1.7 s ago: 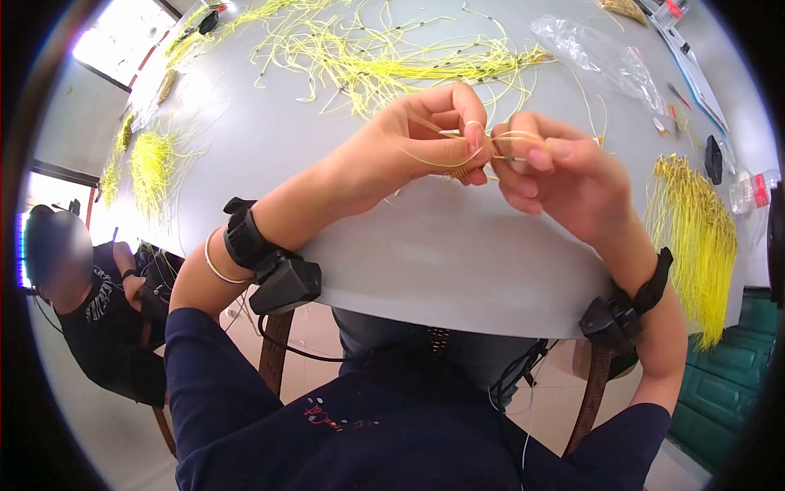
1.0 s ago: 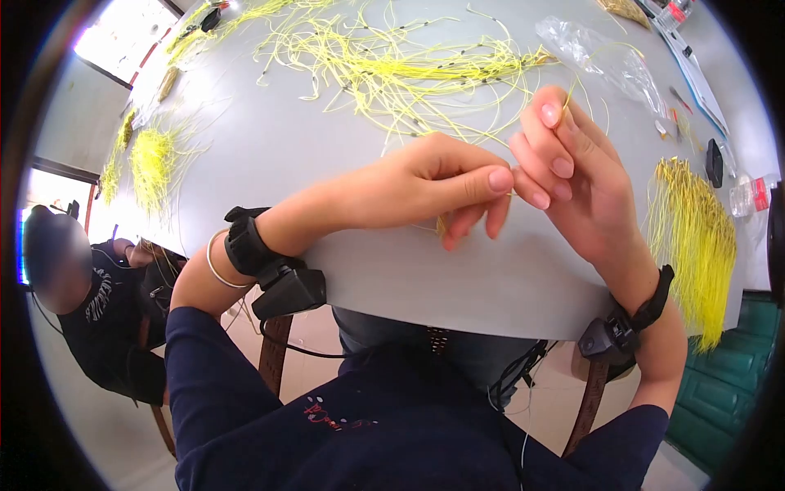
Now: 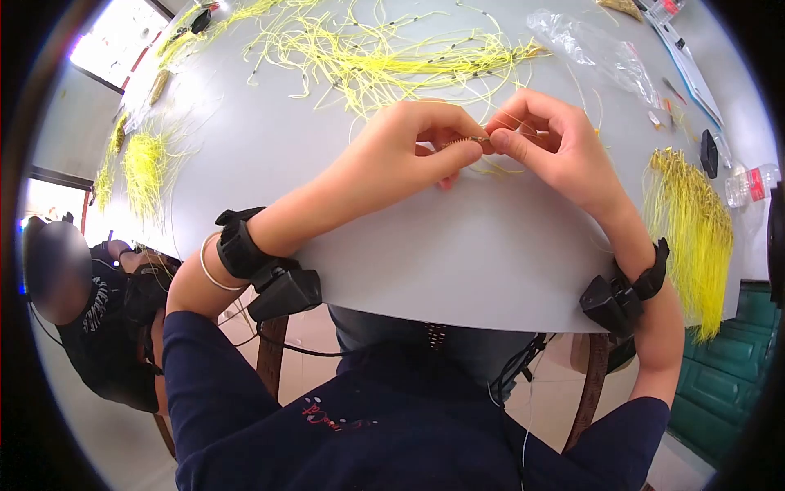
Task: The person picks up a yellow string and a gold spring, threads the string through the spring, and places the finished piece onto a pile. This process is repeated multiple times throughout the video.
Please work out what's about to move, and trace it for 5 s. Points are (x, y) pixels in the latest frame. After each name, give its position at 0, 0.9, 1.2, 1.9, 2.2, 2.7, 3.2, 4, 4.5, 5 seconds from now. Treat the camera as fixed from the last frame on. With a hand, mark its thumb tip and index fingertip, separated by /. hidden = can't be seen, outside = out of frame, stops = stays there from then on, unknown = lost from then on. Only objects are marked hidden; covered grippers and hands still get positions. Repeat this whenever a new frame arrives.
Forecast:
gold spring: (470, 140) (463, 103) (465, 102) (487, 136) (485, 143) (477, 37) (642, 151) hidden hidden hidden
yellow string: (505, 135) (511, 141) (507, 145) (525, 151) (498, 149) (522, 117) (644, 250) hidden hidden hidden
yellow string: hidden hidden hidden hidden hidden hidden hidden hidden (490, 164) (486, 93)
left hand: (476, 155)/(478, 154) (464, 117)/(463, 108) (463, 116)/(460, 105) (477, 154)/(476, 131) (479, 154)/(482, 139) (457, 26)/(459, 27) (646, 143)/(631, 129) (574, 139)/(559, 137) (487, 152)/(483, 143) (475, 88)/(463, 85)
right hand: (495, 140)/(494, 134) (512, 121)/(500, 106) (506, 122)/(492, 106) (548, 119)/(529, 96) (497, 156)/(494, 139) (513, 158)/(490, 191) (638, 303)/(636, 304) unknown

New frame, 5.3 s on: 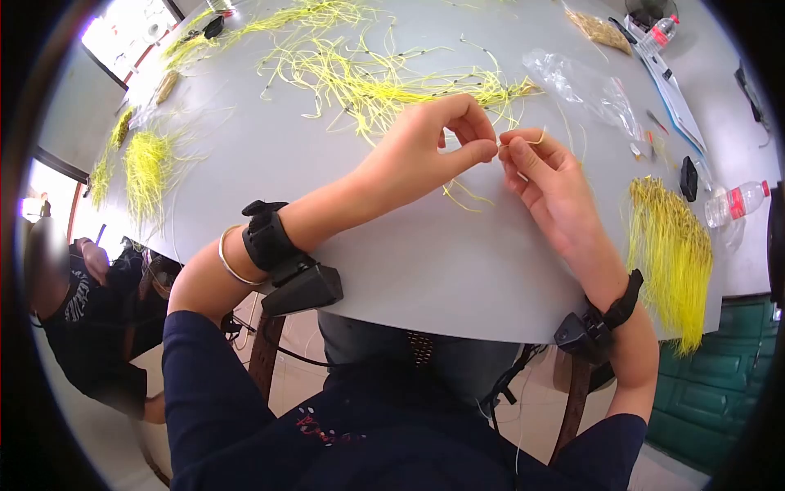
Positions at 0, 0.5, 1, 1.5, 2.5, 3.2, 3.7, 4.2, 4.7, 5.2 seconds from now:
yellow string: (503, 145) (566, 153) (590, 182) (567, 157) (519, 124) (501, 135) (481, 115) (491, 118) stops
gold spring: hidden hidden hidden (534, 86) (534, 111) (505, 144) (472, 109) (476, 113) stops
left hand: (492, 151)/(483, 145) (498, 189)/(495, 181) (493, 246)/(492, 243) (490, 240)/(491, 238) (475, 105)/(482, 103) (500, 151)/(497, 131) (473, 105)/(481, 102) (471, 106)/(487, 115) stops
right hand: (515, 142)/(497, 134) (619, 106)/(604, 89) (579, 113)/(570, 108) (542, 84)/(535, 70) (540, 111)/(527, 116) (509, 146)/(496, 150) (547, 121)/(516, 120) (529, 143)/(505, 156) (535, 141)/(510, 151) (525, 144)/(503, 157)

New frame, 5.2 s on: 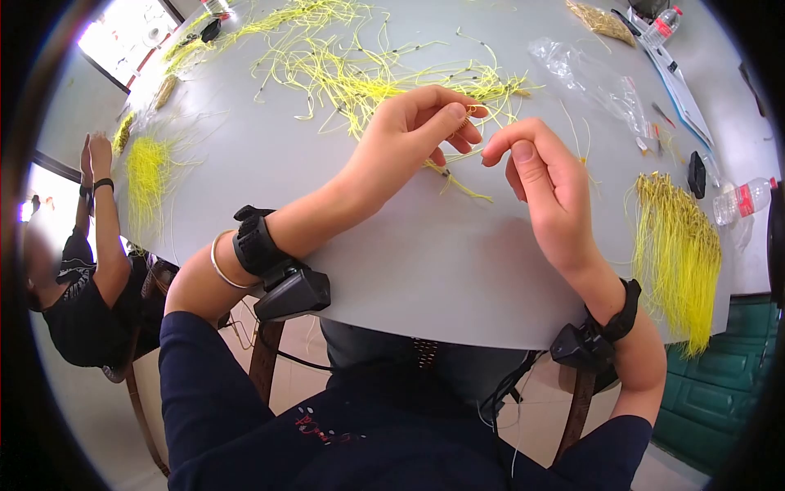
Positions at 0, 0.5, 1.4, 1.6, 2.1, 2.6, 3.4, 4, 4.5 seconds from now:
yellow string: (483, 113) (483, 113) (497, 139) (499, 143) (487, 140) (491, 145) (486, 139) (489, 139) (492, 117)
gold spring: (470, 110) (469, 111) (486, 140) (486, 151) (484, 163) (495, 166) (495, 168) (498, 160) (486, 142)
left hand: (463, 107)/(479, 115) (462, 105)/(478, 114) (487, 140)/(494, 131) (485, 141)/(487, 136) (482, 142)/(478, 140) (481, 152)/(481, 149) (480, 142)/(476, 137) (483, 146)/(478, 139) (465, 105)/(482, 89)
right hand: (519, 141)/(496, 155) (526, 137)/(502, 152) (511, 143)/(504, 156) (512, 139)/(515, 148) (496, 151)/(498, 159) (512, 149)/(514, 156) (493, 150)/(497, 158) (504, 145)/(504, 155) (500, 147)/(503, 157)

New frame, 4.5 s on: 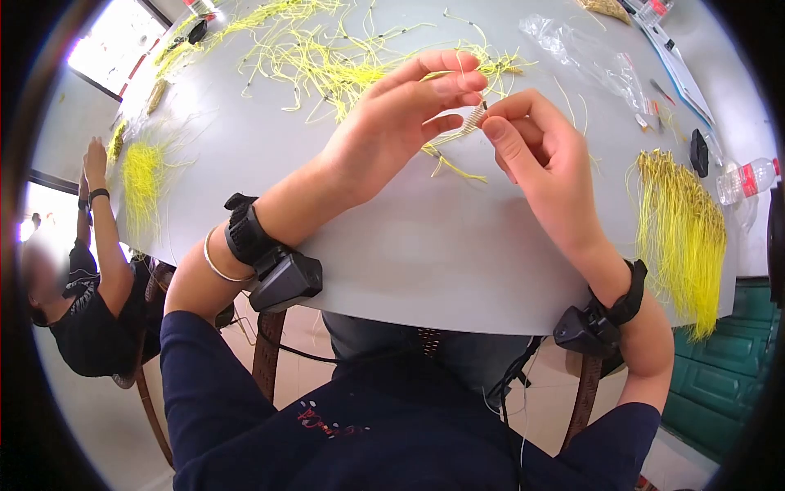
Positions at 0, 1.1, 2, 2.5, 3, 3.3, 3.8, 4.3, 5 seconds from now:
yellow string: (478, 92) (497, 122) (483, 134) (527, 98) (473, 136) (434, 132) (452, 122) (544, 110) (547, 129)
gold spring: (473, 119) (473, 162) (453, 159) (464, 167) (464, 168) (462, 158) (461, 155) hidden hidden
left hand: (448, 82)/(467, 65) (492, 147)/(494, 129) (484, 126)/(478, 123) (493, 150)/(497, 138) (477, 151)/(462, 147) (473, 145)/(456, 140) (476, 134)/(470, 126) (497, 149)/(483, 127) (507, 159)/(482, 212)
right hand: (489, 123)/(493, 134) (515, 112)/(519, 114) (507, 135)/(494, 137) (601, 75)/(572, 72) (534, 89)/(507, 89) (492, 133)/(490, 128) (503, 128)/(496, 128) (606, 71)/(585, 71) (582, 81)/(563, 88)

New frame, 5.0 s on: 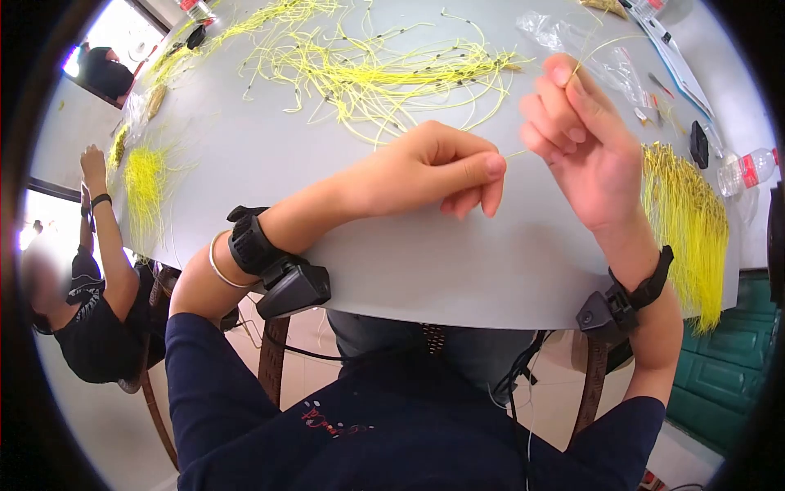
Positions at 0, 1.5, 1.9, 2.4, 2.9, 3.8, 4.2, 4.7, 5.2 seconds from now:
yellow string: (546, 123) (507, 115) (503, 112) (520, 119) (565, 153) (489, 242) (493, 236) (509, 216) (441, 137)
gold spring: hidden (467, 112) (473, 121) (485, 125) (510, 204) (485, 385) (491, 370) (498, 144) (440, 74)
yellow string: hidden hidden hidden hidden hidden (443, 157) (446, 156) (487, 125) (539, 88)
left hand: (507, 154)/(484, 207) (480, 116)/(484, 106) (476, 114)/(482, 114) (485, 129)/(474, 124) (494, 230)/(526, 207) (469, 396)/(451, 366) (470, 388)/(443, 354) (481, 174)/(472, 183) (436, 51)/(444, 81)
right hand: (578, 74)/(561, 82) (515, 119)/(511, 112) (511, 112)/(514, 106) (502, 117)/(502, 110) (511, 165)/(497, 157) (472, 155)/(457, 144) (467, 160)/(458, 153) (473, 164)/(481, 158) (521, 98)/(520, 94)

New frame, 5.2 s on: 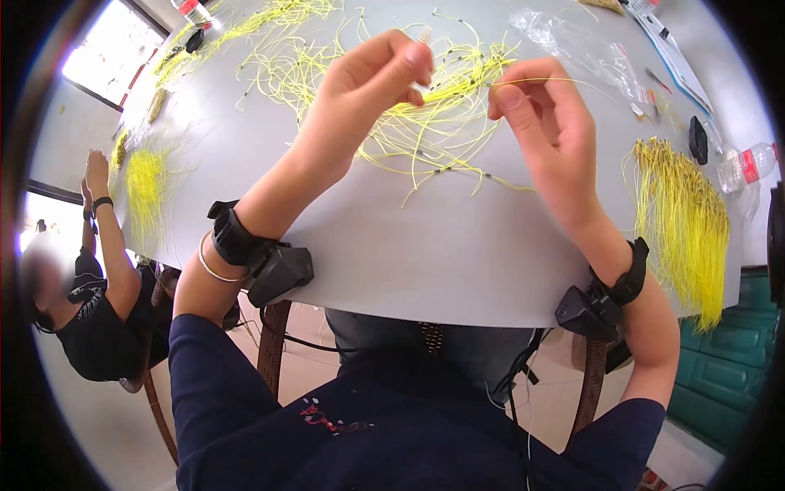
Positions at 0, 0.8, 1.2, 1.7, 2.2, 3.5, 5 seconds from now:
yellow string: (423, 135) (437, 190) (439, 195) (438, 202) (435, 203) (451, 229) (403, 200)
gold spring: (421, 74) (443, 79) (454, 81) (457, 86) hidden (463, 143) (453, 128)
yellow string: (521, 82) (499, 109) (488, 127) (484, 129) (483, 130) (461, 128) (466, 108)
left hand: (415, 51)/(426, 80) (454, 85)/(455, 108) (447, 76)/(436, 120) (448, 79)/(439, 124) (448, 87)/(442, 126) (456, 114)/(443, 117) (456, 103)/(467, 49)
right hand: (502, 94)/(502, 89) (507, 94)/(510, 97) (491, 117)/(492, 126) (495, 121)/(499, 146) (497, 123)/(501, 146) (467, 133)/(467, 140) (471, 131)/(476, 140)

